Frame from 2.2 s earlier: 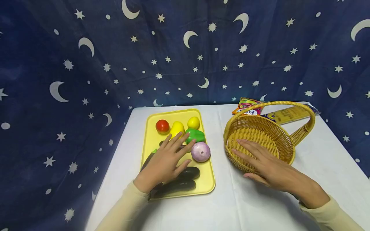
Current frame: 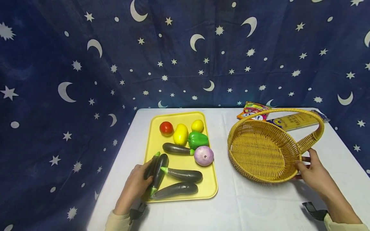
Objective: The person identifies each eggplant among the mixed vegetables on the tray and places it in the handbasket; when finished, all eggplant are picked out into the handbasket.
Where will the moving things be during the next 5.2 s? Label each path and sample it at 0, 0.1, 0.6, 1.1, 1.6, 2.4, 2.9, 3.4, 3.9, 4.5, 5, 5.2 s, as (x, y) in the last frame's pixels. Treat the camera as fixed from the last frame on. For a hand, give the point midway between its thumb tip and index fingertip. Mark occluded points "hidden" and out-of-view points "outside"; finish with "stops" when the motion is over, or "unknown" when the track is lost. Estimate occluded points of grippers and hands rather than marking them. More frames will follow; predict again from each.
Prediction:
wicker basket with handle: (265, 150) (266, 150) (265, 149) (264, 148) (261, 149) (252, 150) stops
left hand: (152, 169) (152, 169) (152, 168) (140, 182) (140, 181) stops
right hand: (306, 153) (306, 153) (306, 153) (305, 152) (303, 153) (292, 154) (292, 155) unknown

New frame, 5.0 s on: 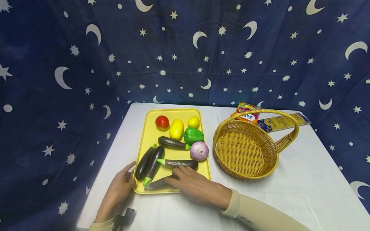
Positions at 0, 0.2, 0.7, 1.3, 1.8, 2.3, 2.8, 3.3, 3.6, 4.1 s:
dark eggplant with pale stem: (166, 182) (167, 183) (185, 179) (233, 152) (238, 136) (234, 130) (233, 135) (233, 137) stops
right hand: (173, 184) (174, 184) (193, 182) (241, 159) (245, 140) (239, 132) (239, 130) (240, 134) stops

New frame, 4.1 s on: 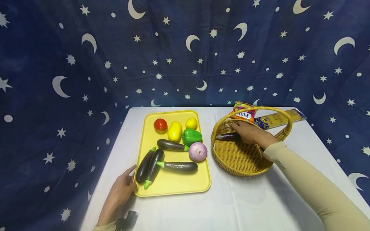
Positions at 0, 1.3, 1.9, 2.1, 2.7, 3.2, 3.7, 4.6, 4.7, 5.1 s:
dark eggplant with pale stem: (233, 137) (251, 139) stops
dark eggplant with green stem: (179, 167) (179, 167) (176, 168) (176, 168) (185, 165) (214, 157) (242, 145) (236, 143) stops
right hand: (239, 132) (183, 167) (178, 169) (178, 170) (186, 167) (215, 160) (248, 149) (238, 140) stops

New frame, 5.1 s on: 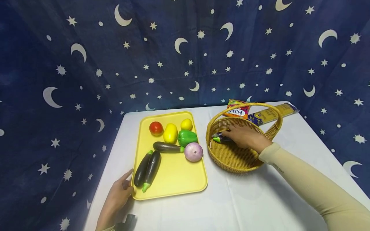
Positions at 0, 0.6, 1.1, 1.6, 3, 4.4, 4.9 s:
dark eggplant with green stem: (229, 140) (230, 139) (230, 140) (240, 146) stops
dark eggplant with green stem: (153, 169) (153, 169) (153, 169) (153, 169) (151, 172) (153, 163) (168, 158)
right hand: (230, 138) (231, 139) (230, 137) (227, 138) (153, 174) (154, 166) (171, 160)

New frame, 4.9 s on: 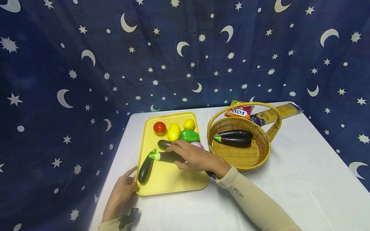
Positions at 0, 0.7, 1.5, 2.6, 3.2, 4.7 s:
dark eggplant with green stem: (170, 157) (224, 134) (234, 142) (234, 148) (234, 148) (239, 150)
right hand: (172, 158) (228, 134) (237, 144) (233, 147) (235, 146) (161, 151)

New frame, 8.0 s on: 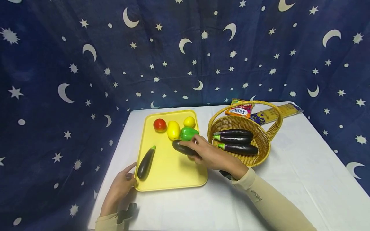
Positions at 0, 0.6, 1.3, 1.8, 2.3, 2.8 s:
dark eggplant with green stem: (186, 148) (202, 144) (222, 143) (232, 145) (232, 147) (234, 155)
right hand: (188, 151) (204, 147) (224, 145) (235, 146) (233, 148) (234, 155)

